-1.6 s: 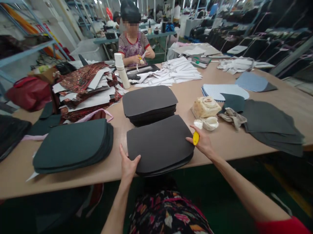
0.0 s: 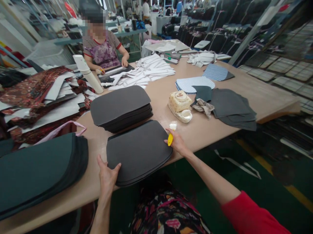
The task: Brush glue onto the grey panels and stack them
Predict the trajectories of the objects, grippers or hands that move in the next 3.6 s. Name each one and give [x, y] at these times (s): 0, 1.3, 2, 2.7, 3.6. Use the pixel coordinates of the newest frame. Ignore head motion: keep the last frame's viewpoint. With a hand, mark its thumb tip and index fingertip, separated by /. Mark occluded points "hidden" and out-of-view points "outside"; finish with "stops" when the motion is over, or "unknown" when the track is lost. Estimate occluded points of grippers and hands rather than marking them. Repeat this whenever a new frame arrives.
yellow-handled glue brush: [172, 135] [169, 141] [169, 141] [168, 142] [167, 148]
grey rounded panel: [139, 150] [140, 152] [142, 153] [142, 153] [133, 156]
left hand: [120, 162]/[98, 156] [120, 166]/[100, 157] [117, 170]/[99, 159] [114, 172]/[110, 156] [140, 138]/[143, 133]
right hand: [165, 141]/[165, 130] [167, 145]/[162, 141] [162, 149]/[164, 142] [162, 148]/[163, 142] [162, 151]/[158, 144]

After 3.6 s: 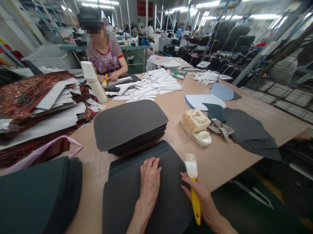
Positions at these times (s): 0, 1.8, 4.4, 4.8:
yellow-handled glue brush: [194, 185] [192, 174] [179, 170] [174, 173]
grey rounded panel: [147, 195] [156, 195] [151, 191] [151, 191]
left hand: [157, 168]/[160, 160] [160, 181]/[163, 172] [107, 202]/[111, 192] [112, 203]/[119, 184]
right hand: [186, 188]/[182, 178] [180, 191]/[176, 178] [173, 184]/[171, 177] [167, 183]/[163, 174]

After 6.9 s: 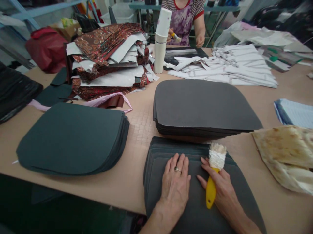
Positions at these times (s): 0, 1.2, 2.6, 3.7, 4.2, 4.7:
yellow-handled glue brush: [214, 174] [287, 197] [232, 207] hidden hidden hidden
grey rounded panel: [201, 196] [202, 199] [198, 203] [188, 198] [190, 198] [194, 201]
left hand: [188, 175]/[187, 158] [178, 174]/[179, 158] [146, 191]/[145, 176] [152, 187]/[157, 173] [157, 190]/[157, 168] [158, 176]/[150, 157]
right hand: [199, 175]/[200, 166] [257, 186]/[261, 176] [215, 209]/[213, 195] unknown

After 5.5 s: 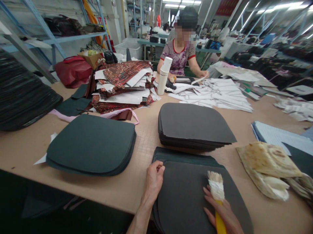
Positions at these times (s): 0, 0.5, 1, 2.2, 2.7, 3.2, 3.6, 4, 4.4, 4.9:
yellow-handled glue brush: [218, 202] [192, 191] [160, 178] [255, 203] [258, 196] [284, 142] [198, 112] [180, 118] [178, 110] [182, 91]
grey rounded panel: [197, 200] [189, 184] [189, 184] hidden hidden hidden hidden hidden hidden hidden
dark green rounded panel: [92, 142] [93, 145] [87, 146] [187, 183] [190, 186] [190, 168] stops
left hand: [163, 167]/[165, 168] [116, 168]/[116, 158] [101, 163]/[97, 170] unknown

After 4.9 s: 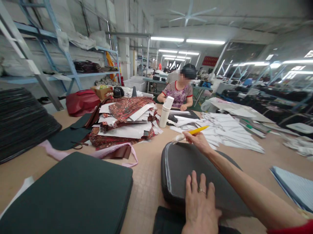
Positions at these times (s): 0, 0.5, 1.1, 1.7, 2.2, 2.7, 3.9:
yellow-handled glue brush: [190, 134] [197, 133] [223, 132] [232, 138] [260, 148] [268, 164] [233, 219]
left hand: [226, 215]/[213, 185] [225, 216]/[213, 184] [218, 210]/[213, 182] [210, 208]/[212, 182] [200, 198]/[214, 181] [202, 196]/[215, 181] [163, 177]/[173, 164]
right hand: [183, 132]/[185, 137] [193, 134]/[190, 134] [219, 134]/[212, 133] [228, 141]/[222, 140] [249, 145]/[244, 146] [261, 162]/[253, 161] [222, 213]/[209, 203]

